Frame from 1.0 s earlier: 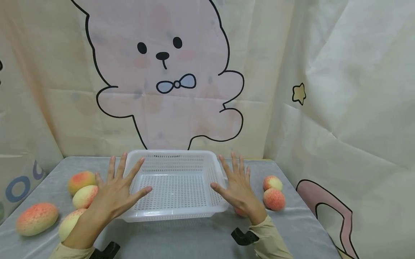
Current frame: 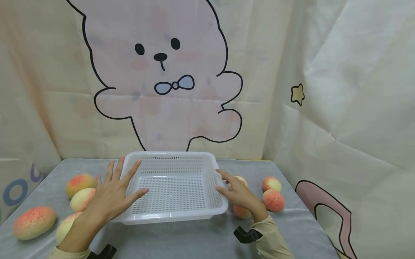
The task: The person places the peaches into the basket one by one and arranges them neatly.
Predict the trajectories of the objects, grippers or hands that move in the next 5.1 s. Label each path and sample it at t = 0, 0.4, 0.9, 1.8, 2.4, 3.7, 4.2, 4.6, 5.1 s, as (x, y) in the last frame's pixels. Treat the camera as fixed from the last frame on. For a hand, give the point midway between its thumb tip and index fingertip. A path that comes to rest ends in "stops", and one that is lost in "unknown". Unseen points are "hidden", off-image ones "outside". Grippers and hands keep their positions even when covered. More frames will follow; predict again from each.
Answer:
pink speckled peach: (34, 223) (34, 223) (34, 223) (34, 223) (34, 223) hidden (35, 221) (34, 215) (44, 202)

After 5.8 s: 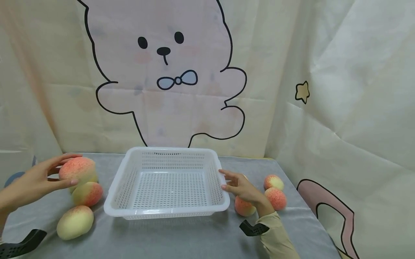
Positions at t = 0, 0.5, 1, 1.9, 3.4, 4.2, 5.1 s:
pink speckled peach: (78, 172) (108, 160) (126, 156) (153, 154) (149, 173) stops
left hand: (81, 168) (109, 159) (127, 154) (157, 152) (151, 170) (144, 155) (101, 154)

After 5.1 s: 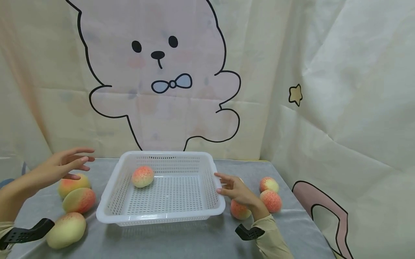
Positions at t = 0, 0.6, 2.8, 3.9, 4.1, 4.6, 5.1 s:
pale yellow and pink speckled peach: (66, 231) (66, 231) (60, 226) (83, 194) (92, 186) (109, 172) (126, 170)
left hand: (93, 158) (66, 184) (63, 216) (85, 186) (93, 179) (110, 168) (129, 167)

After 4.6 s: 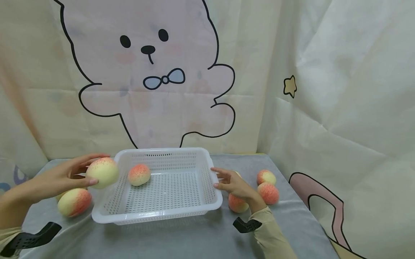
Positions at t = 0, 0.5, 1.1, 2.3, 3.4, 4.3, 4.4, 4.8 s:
pale yellow and pink speckled peach: (102, 173) (120, 170) (130, 175) (134, 187) (132, 192) stops
left hand: (105, 168) (124, 166) (135, 173) (140, 188) (137, 193) (132, 182) (131, 180) (127, 175)

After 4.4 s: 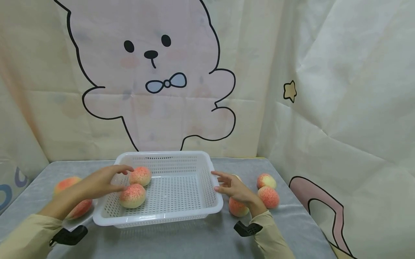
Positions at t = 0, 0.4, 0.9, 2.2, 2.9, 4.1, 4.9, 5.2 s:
left hand: (133, 182) (128, 177) (115, 174) (63, 175) (61, 179) (63, 183) (63, 184) (56, 180)

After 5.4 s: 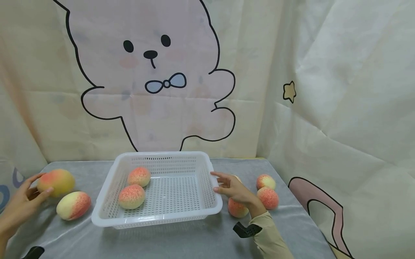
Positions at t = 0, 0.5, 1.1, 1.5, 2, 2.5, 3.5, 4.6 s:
golden yellow peach with red blush: (56, 183) (54, 174) (76, 161) (95, 157) (116, 156) (132, 155) (152, 158) (162, 172)
left hand: (48, 177) (44, 169) (71, 159) (89, 157) (112, 155) (130, 154) (152, 156) (163, 171)

